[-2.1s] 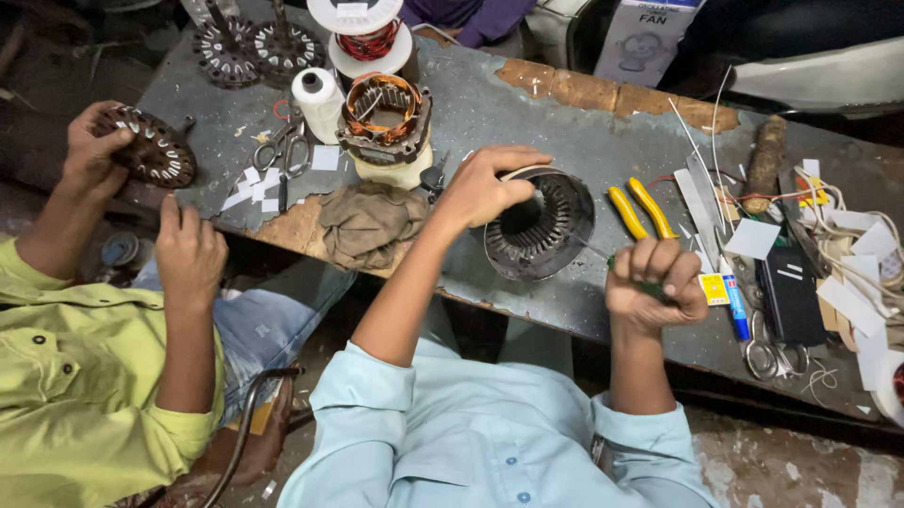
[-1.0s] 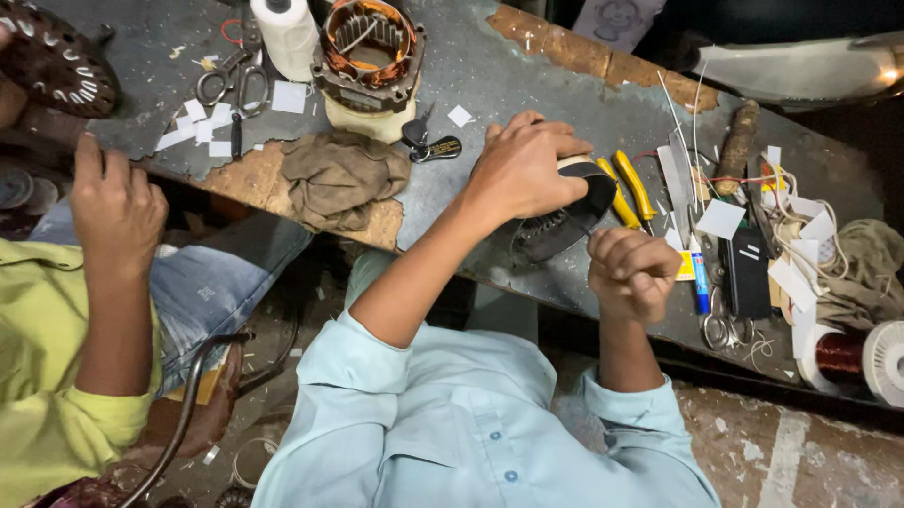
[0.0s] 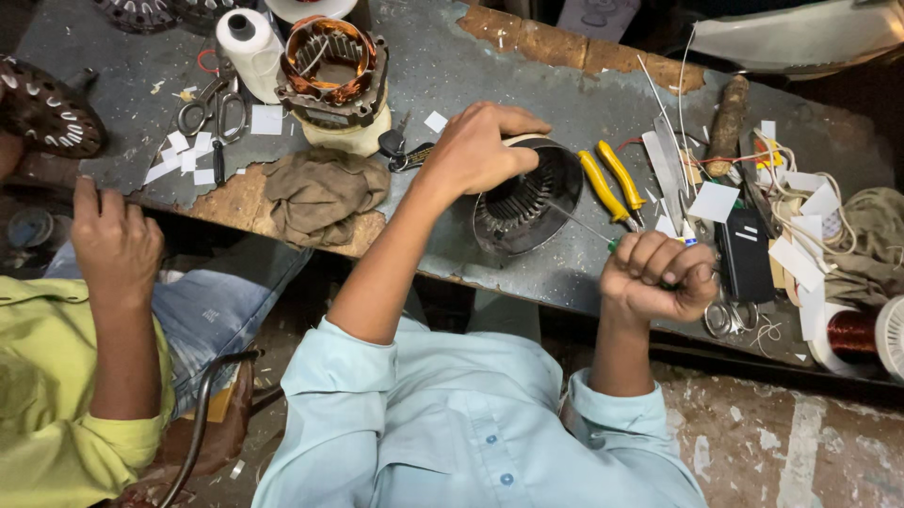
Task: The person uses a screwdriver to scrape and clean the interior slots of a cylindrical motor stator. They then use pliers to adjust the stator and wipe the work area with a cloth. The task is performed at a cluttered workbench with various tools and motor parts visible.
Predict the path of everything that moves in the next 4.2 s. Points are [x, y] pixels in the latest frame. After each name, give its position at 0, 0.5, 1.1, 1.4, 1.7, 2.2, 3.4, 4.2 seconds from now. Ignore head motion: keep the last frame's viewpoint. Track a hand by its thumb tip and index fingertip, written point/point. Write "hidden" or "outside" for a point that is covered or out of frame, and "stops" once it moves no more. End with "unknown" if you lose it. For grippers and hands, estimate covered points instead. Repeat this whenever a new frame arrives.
black cylindrical motor stator: [527, 193] [530, 187] [535, 205] [510, 207] [513, 210] [527, 214] [544, 223] [540, 220]
green-handled screwdriver: [610, 243] [586, 217] [653, 253] [601, 266] [590, 254] [535, 252] [608, 276] [623, 272]
left hand: [529, 161]/[544, 128] [531, 150]/[540, 120] [526, 165]/[536, 137] [485, 180]/[502, 138] [489, 187]/[505, 143] [508, 194]/[529, 153] [539, 205]/[551, 161] [529, 196]/[544, 155]
right hand: [704, 268]/[673, 275] [643, 215]/[633, 234] [770, 272]/[734, 276] [690, 298]/[657, 306] [682, 278]/[649, 288] [529, 240]/[550, 265] [652, 300]/[656, 313] [716, 303]/[695, 309]

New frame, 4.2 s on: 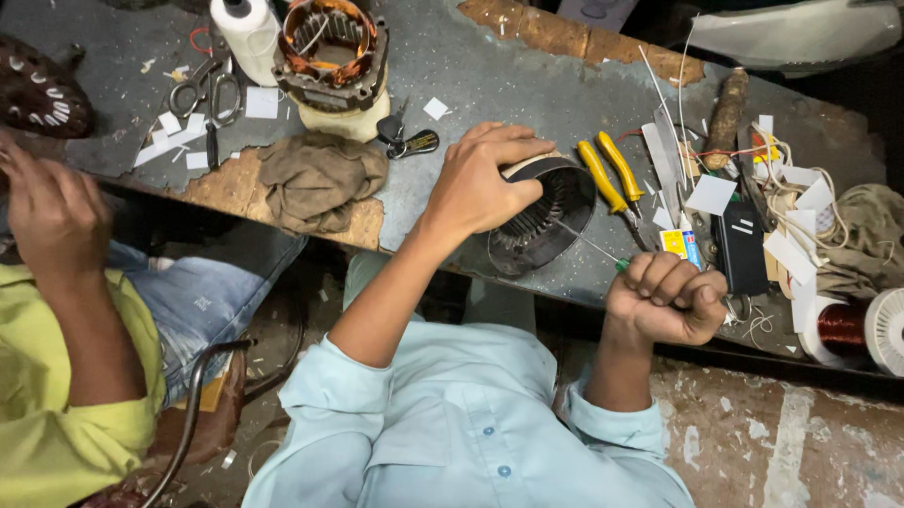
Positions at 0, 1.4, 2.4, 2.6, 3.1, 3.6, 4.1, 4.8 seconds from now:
black cylindrical motor stator: [540, 210] [540, 203] [545, 201] [551, 204] [503, 208] [506, 208] [511, 205] [505, 200]
green-handled screwdriver: [620, 264] [601, 234] [616, 214] [585, 216] [597, 283] [563, 276] [579, 286] [572, 263]
left hand: [530, 186]/[545, 145] [528, 174]/[539, 136] [541, 171]/[550, 133] [549, 177]/[558, 142] [466, 217]/[480, 164] [474, 223]/[488, 168] [486, 213]/[497, 160] [475, 200]/[484, 148]
right hand: [712, 294]/[690, 301] [627, 238]/[630, 259] [676, 193]/[672, 214] [585, 201]/[603, 232] [672, 317]/[664, 321] [608, 318]/[618, 328] [598, 296]/[596, 298] [622, 278]/[622, 296]

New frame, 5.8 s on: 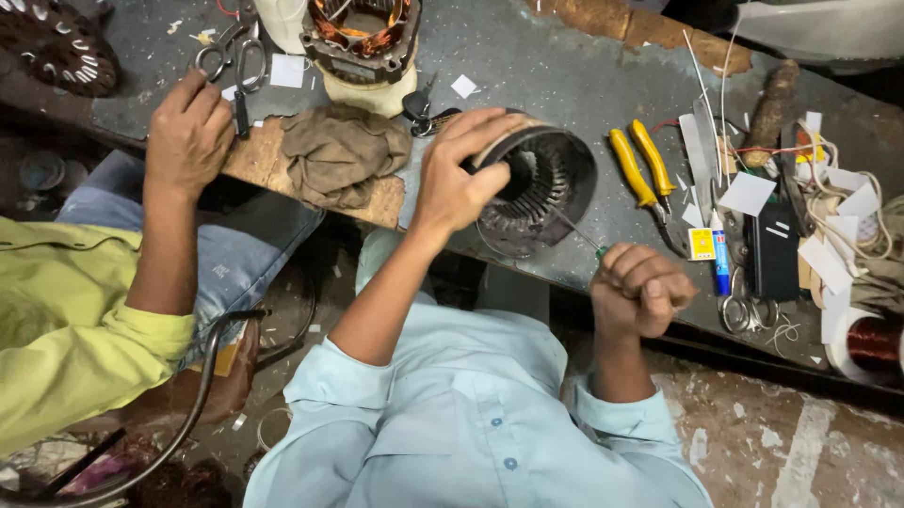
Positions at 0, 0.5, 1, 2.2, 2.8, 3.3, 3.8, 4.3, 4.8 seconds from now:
black cylindrical motor stator: [530, 182] [554, 194] [545, 173] [540, 161] [549, 156] [547, 158] [553, 173] [493, 178] [497, 178]
green-handled screwdriver: [599, 251] [597, 275] [583, 252] [601, 227] [590, 220] [585, 215] [579, 223] [563, 250] [535, 223]
left hand: [498, 172]/[514, 120] [552, 210]/[567, 158] [542, 188]/[557, 134] [531, 157]/[543, 105] [532, 130]/[540, 82] [528, 134]/[540, 87] [549, 160]/[564, 113] [454, 200]/[454, 150] [464, 199]/[465, 148]
right hand: [644, 285]/[638, 294] [605, 292]/[609, 274] [581, 264]/[584, 250] [602, 238]/[601, 215] [606, 246]/[582, 213] [605, 233]/[579, 203] [574, 231]/[578, 201] [570, 275]/[563, 252] [536, 236]/[537, 219]

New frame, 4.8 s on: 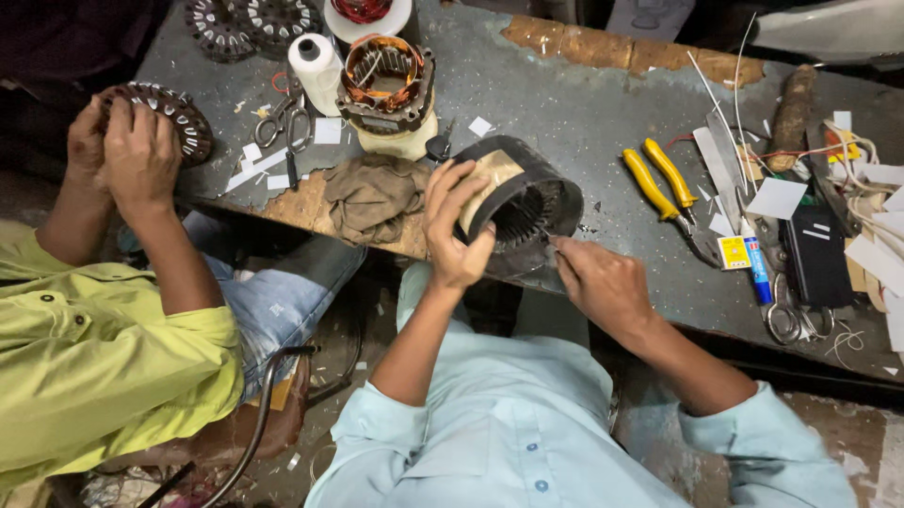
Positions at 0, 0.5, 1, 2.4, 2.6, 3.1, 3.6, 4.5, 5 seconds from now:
black cylindrical motor stator: [514, 203] [496, 196] [500, 201] [544, 207] [540, 201] [549, 208] [547, 201] [562, 201] [573, 203]
green-handled screwdriver: [558, 244] [624, 248] [681, 235] [645, 257] [659, 270] [630, 262] [622, 237] [610, 229] [627, 250]
left hand: [485, 226]/[482, 179] [464, 205]/[447, 160] [471, 213]/[451, 171] [537, 192]/[517, 132] [513, 187]/[509, 152] [522, 201]/[519, 154] [519, 188]/[514, 147] [547, 190]/[540, 147] [567, 196]/[565, 150]
right hand: [560, 257]/[559, 240] [627, 266]/[631, 245] [687, 249]/[698, 230] [641, 265]/[649, 252] [652, 270]/[662, 259] [638, 291]/[634, 267] [644, 265]/[620, 235] [628, 251]/[605, 225] [644, 284]/[635, 259]

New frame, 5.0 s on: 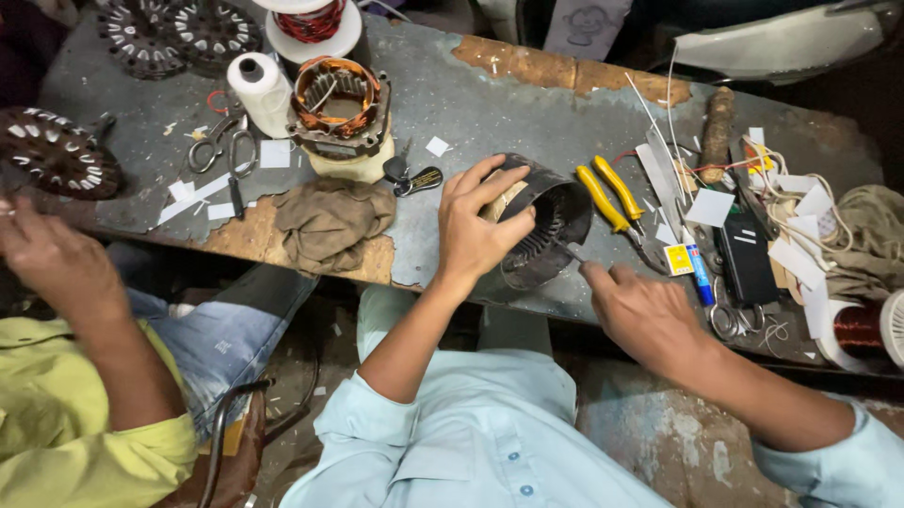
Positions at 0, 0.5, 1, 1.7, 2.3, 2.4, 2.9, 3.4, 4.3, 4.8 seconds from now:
black cylindrical motor stator: [534, 222] [537, 219] [529, 217] [529, 208] [540, 222] [541, 220] [539, 219] [541, 220] [510, 218] [512, 221]
green-handled screwdriver: [585, 262] [588, 257] [595, 266] [624, 264] [582, 254] [584, 252] [610, 269] [580, 262] [572, 271] [559, 272]
left hand: [528, 215]/[524, 171] [527, 200]/[522, 159] [512, 195]/[508, 155] [511, 179]/[508, 143] [537, 209]/[533, 167] [536, 211]/[530, 169] [539, 214]/[533, 172] [543, 210]/[536, 169] [479, 208]/[472, 168] [485, 215]/[479, 173]
right hand: [602, 295]/[593, 271] [606, 277]/[587, 255] [610, 290]/[597, 263] [629, 278]/[619, 261] [583, 264]/[582, 247] [587, 269]/[588, 253] [611, 285]/[606, 264] [597, 269]/[579, 241] [584, 300]/[572, 274] [554, 282]/[558, 273]

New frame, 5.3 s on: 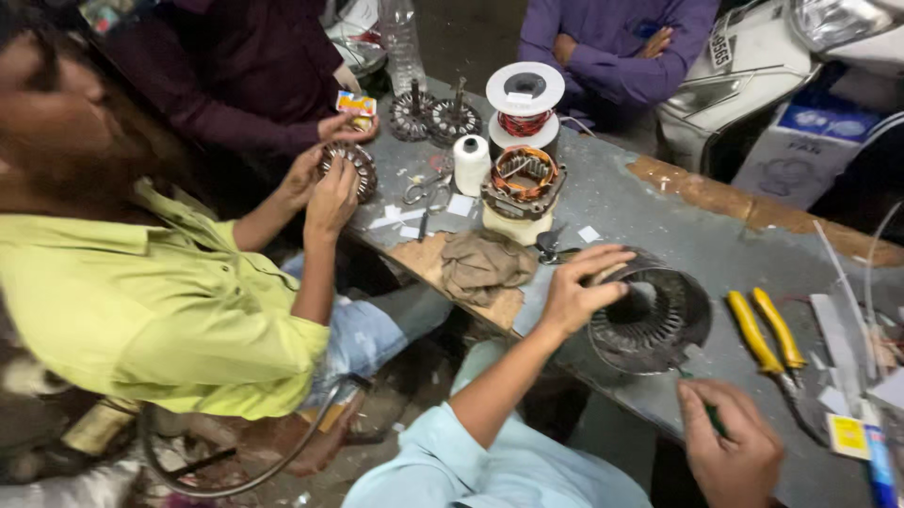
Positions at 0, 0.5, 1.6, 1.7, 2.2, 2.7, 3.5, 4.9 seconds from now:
black cylindrical motor stator: [646, 310] [641, 309] [643, 312] [646, 312] [646, 312] [650, 318] [643, 318] [606, 307]
green-handled screwdriver: [695, 388] [695, 385] [703, 417] [704, 419] [697, 357] [704, 423] [695, 410] [637, 408]
left hand: [620, 292]/[627, 257] [611, 282]/[620, 250] [613, 295]/[623, 259] [615, 298]/[626, 262] [619, 300]/[623, 262] [628, 310]/[634, 268] [615, 314]/[623, 269] [565, 295]/[570, 257]
right hand: [688, 389]/[691, 387] [740, 425]/[726, 454] [756, 482]/[749, 505] [760, 481]/[753, 502] [708, 373]/[724, 414] [736, 468]/[744, 503] [708, 438]/[718, 481] [637, 440]/[657, 483]

